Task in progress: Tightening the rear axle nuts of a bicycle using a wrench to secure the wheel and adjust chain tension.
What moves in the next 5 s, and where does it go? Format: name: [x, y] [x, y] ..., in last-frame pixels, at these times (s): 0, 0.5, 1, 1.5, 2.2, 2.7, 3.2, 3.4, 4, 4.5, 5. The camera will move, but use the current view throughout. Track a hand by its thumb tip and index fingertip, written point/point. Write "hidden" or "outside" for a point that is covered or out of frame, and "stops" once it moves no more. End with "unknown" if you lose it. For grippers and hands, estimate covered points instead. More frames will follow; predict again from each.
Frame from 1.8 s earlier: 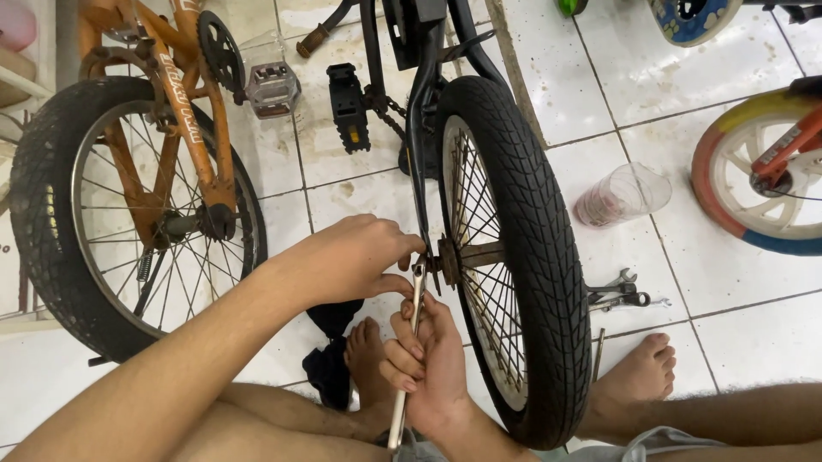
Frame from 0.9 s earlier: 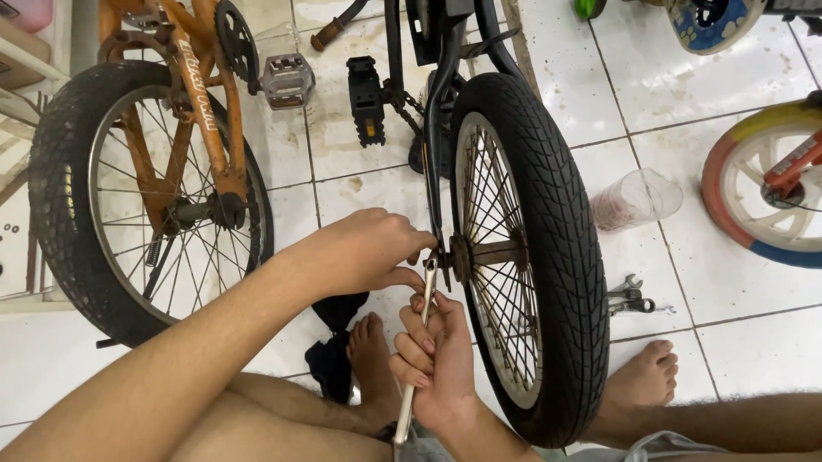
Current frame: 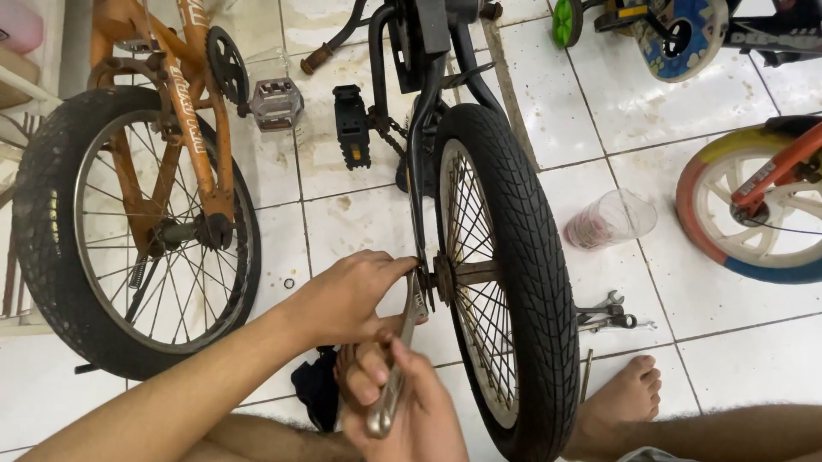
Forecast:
silver adjustable wrench: [402, 344] [415, 323] [404, 225] [387, 219] [386, 246] [343, 251] [364, 258] [369, 261] [378, 248] [382, 248] [386, 249]
left hand: [410, 327]/[411, 261] [424, 330]/[423, 271] [418, 265]/[411, 233] [402, 244]/[391, 203] [387, 247]/[398, 245] [341, 259]/[352, 260] [378, 274]/[381, 267] [390, 278]/[385, 288] [401, 261]/[393, 270] [395, 272]/[386, 282] [393, 276]/[392, 284]
right hand: [403, 349]/[388, 334] [430, 344]/[397, 323] [377, 330]/[363, 343] [385, 328]/[375, 342] [391, 328]/[378, 321] [412, 322]/[402, 278] [421, 314]/[400, 281] [418, 337]/[408, 283] [442, 337]/[412, 292] [427, 331]/[407, 308] [407, 346]/[407, 292]

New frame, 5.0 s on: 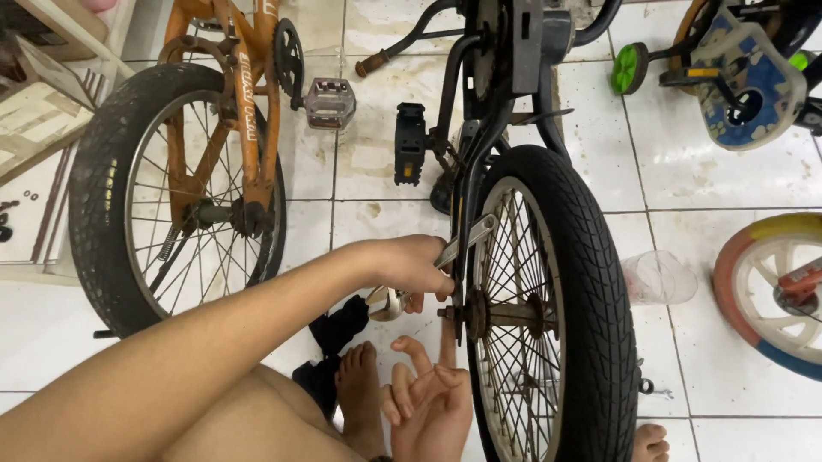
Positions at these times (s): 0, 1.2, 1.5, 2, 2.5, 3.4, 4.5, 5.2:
silver adjustable wrench: [433, 266] [437, 271] [434, 270] [436, 267] [436, 268] [427, 275] [421, 248] [430, 234]
left hand: [438, 295]/[432, 302] [437, 296]/[442, 290] [441, 288]/[441, 283] [438, 291]/[440, 283] [435, 294]/[439, 284] [436, 295]/[445, 285] [438, 241]/[439, 246] [441, 231]/[455, 226]
right hand: [442, 369]/[444, 311] [456, 360]/[427, 318] [451, 364]/[447, 319] [462, 356]/[449, 337] [477, 365]/[453, 323] [487, 355]/[453, 309] [419, 357]/[406, 334] [442, 349]/[428, 320]

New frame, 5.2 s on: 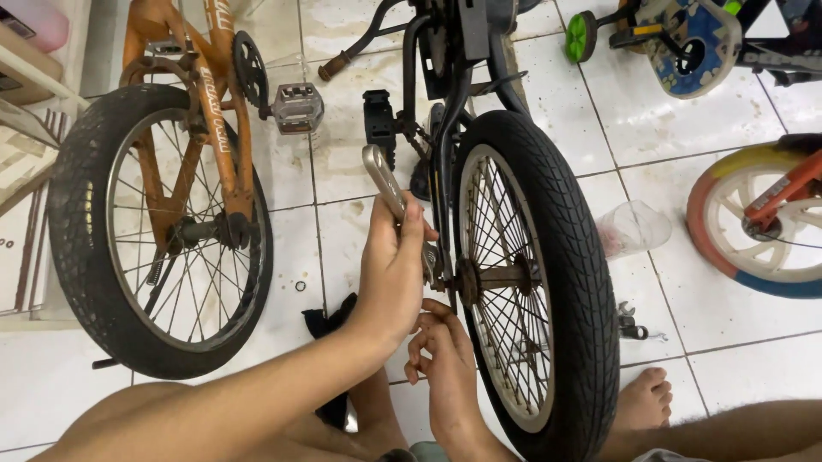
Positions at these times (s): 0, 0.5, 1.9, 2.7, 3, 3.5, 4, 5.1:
silver adjustable wrench: [403, 216] [433, 223] [418, 204] [443, 212] [446, 208] [445, 208] [441, 212] [444, 315]
left hand: [412, 211]/[426, 206] [455, 227]/[454, 232] [428, 246]/[430, 216] [431, 252]/[441, 218] [440, 251]/[441, 232] [443, 254]/[444, 232] [450, 242]/[441, 230] [407, 325]/[426, 272]
right hand: [434, 330]/[418, 305] [432, 328]/[414, 306] [416, 318]/[442, 258] [419, 322]/[446, 260] [414, 324]/[447, 261] [416, 315]/[446, 264] [410, 340]/[455, 275] [422, 334]/[433, 303]

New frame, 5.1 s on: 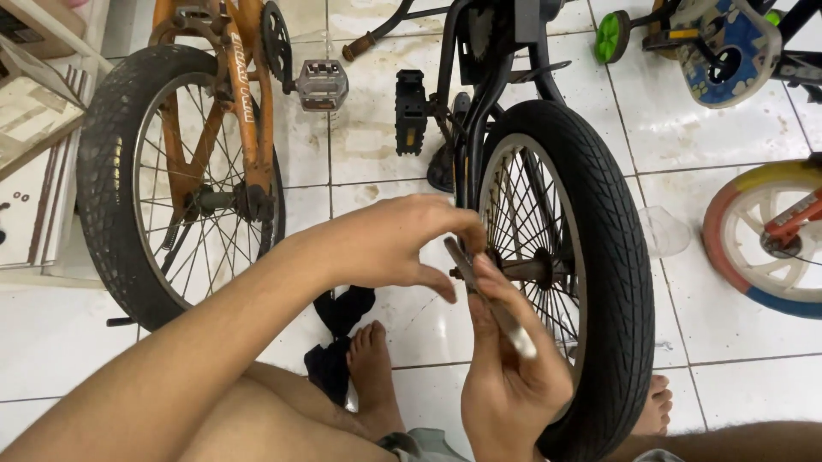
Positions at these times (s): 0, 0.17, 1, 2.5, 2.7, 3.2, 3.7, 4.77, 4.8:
silver adjustable wrench: [488, 295] [470, 323] [466, 307] [473, 309] [472, 307] [471, 307] [467, 309] [446, 342] [446, 342]
left hand: [445, 304]/[467, 253] [428, 281]/[447, 266] [451, 304]/[458, 288] [453, 279]/[454, 278] [449, 278]/[453, 280] [483, 307]/[436, 277] [481, 292]/[446, 277] [478, 286]/[438, 272] [479, 286]/[438, 271]
right hand: [467, 312]/[484, 281] [450, 328]/[462, 320] [445, 309]/[438, 340] [457, 300]/[450, 323] [456, 296]/[449, 323] [451, 291]/[445, 297] [451, 295]/[449, 311] [466, 309]/[443, 300] [466, 309]/[444, 298]

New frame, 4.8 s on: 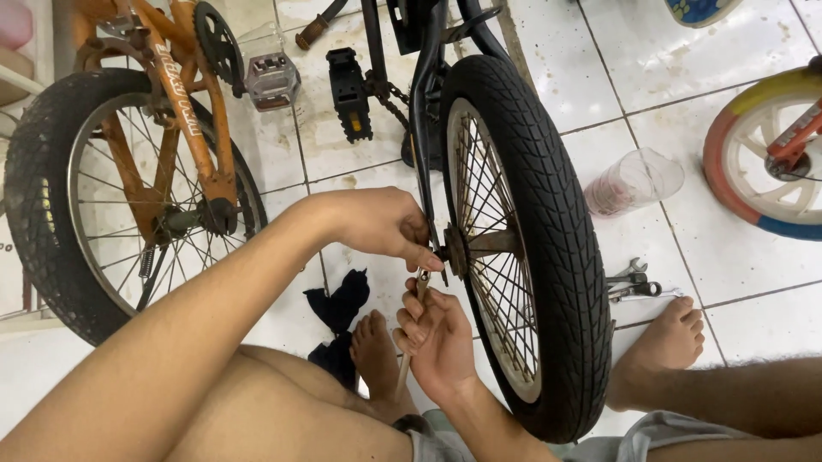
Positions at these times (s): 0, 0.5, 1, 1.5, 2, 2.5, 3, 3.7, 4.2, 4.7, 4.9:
left hand: [433, 270]/[392, 260] [437, 268]/[405, 262] [434, 262]/[401, 262] [423, 270]/[408, 263] [407, 283]/[407, 265] [412, 286]/[404, 268] [413, 286]/[404, 266] [415, 288]/[407, 270] [416, 286]/[400, 283] [406, 293]/[409, 250] [380, 284]/[401, 233]
right hand: [434, 293]/[411, 286] [436, 281]/[411, 284] [432, 287]/[409, 279] [427, 282]/[399, 282] [431, 283]/[410, 293] [437, 294]/[417, 300] [438, 284]/[420, 307] [433, 294]/[418, 303] [433, 291]/[402, 285] [438, 299]/[418, 293] [435, 295]/[404, 284]

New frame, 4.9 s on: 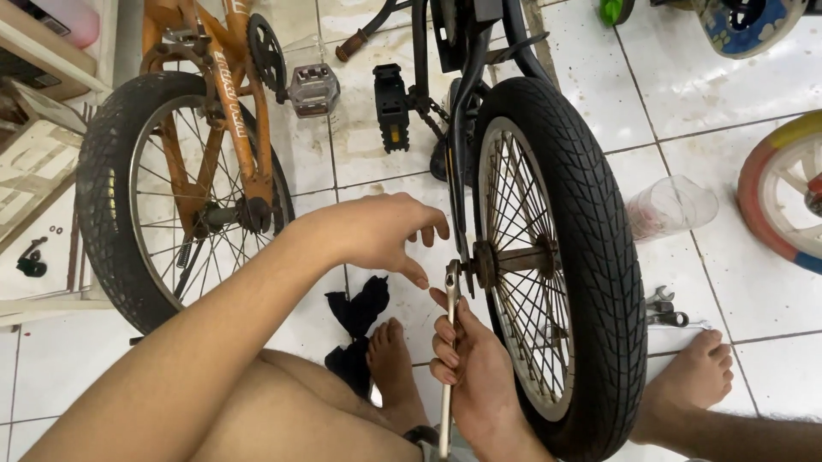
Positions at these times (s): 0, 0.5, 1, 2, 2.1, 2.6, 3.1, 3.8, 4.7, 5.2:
silver adjustable wrench: [448, 352] [446, 355] [446, 354] [438, 190] [438, 194] [439, 212] [447, 270] [444, 296] [457, 305] [453, 292]
rusty bicycle chain: [433, 121] [433, 121] [433, 121] [433, 121] [433, 121] [433, 121] [433, 121] [433, 121] [411, 151] [409, 173]
left hand: [414, 290]/[436, 241] [393, 320]/[439, 244] [413, 445]/[467, 282] [456, 189]/[451, 200] [451, 185]/[447, 198] [443, 196]/[442, 220] [441, 255]/[441, 278] [430, 299]/[420, 317] [438, 174]/[431, 180] [437, 219]/[433, 251]
right hand: [464, 304]/[434, 291] [464, 309]/[434, 293] [471, 315]/[450, 301] [437, 310]/[420, 285] [443, 313]/[426, 291] [453, 308]/[440, 297] [448, 320]/[475, 278] [424, 318]/[429, 306] [438, 322]/[456, 327] [438, 311]/[461, 297]

